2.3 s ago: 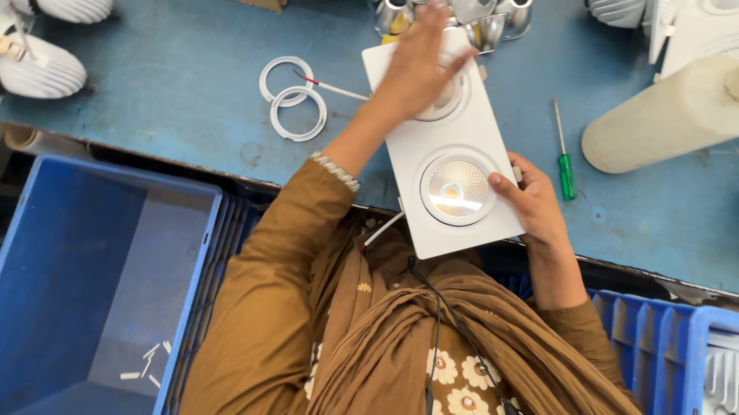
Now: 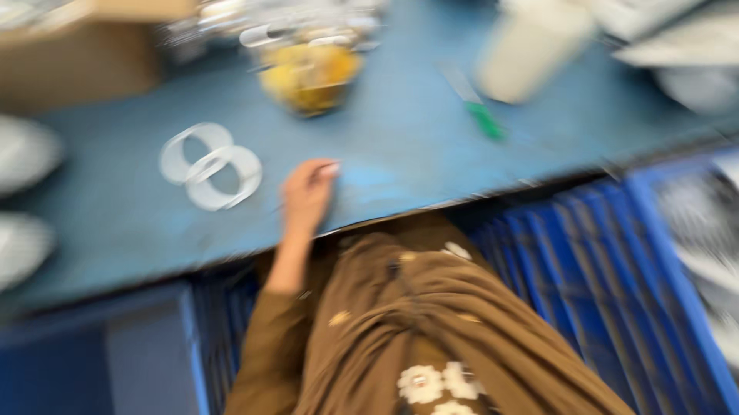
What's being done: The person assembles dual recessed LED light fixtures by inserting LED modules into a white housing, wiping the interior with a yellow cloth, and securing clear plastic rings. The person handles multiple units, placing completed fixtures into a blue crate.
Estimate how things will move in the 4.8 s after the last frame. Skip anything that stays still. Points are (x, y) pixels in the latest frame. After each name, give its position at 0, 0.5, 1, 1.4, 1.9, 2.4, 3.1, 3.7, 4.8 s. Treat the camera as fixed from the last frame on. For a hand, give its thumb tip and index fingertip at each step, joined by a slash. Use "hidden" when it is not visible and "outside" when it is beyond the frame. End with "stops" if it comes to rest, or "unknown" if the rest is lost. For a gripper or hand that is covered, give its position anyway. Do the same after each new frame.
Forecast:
white dual light fixture with exposed LEDs: (16, 202) (16, 202) outside (22, 177) (317, 128) (419, 142) (403, 121) (404, 130) (434, 160)
yellow cloth: (309, 76) (309, 76) (309, 76) (309, 76) (309, 76) (309, 76) (306, 71) (333, 147) (369, 212)
left hand: (329, 172)/(330, 167) (235, 190)/(233, 184) outside outside (292, 133)/(285, 115) (380, 164)/(387, 136) (298, 110)/(299, 106) (287, 136)/(297, 132) (446, 246)/(419, 201)

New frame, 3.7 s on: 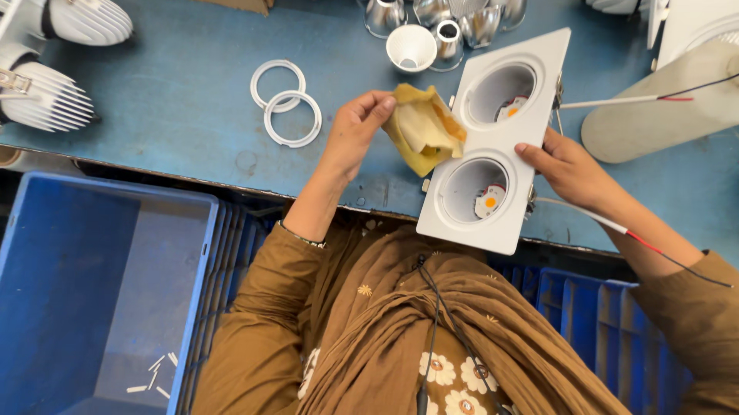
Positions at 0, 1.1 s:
white dual light fixture with exposed LEDs: (494, 141) (508, 183)
yellow cloth: (424, 128) (426, 204)
left hand: (389, 99)/(399, 99) (490, 270)/(481, 215)
right hand: (518, 148)/(507, 137) (525, 172)/(512, 157)

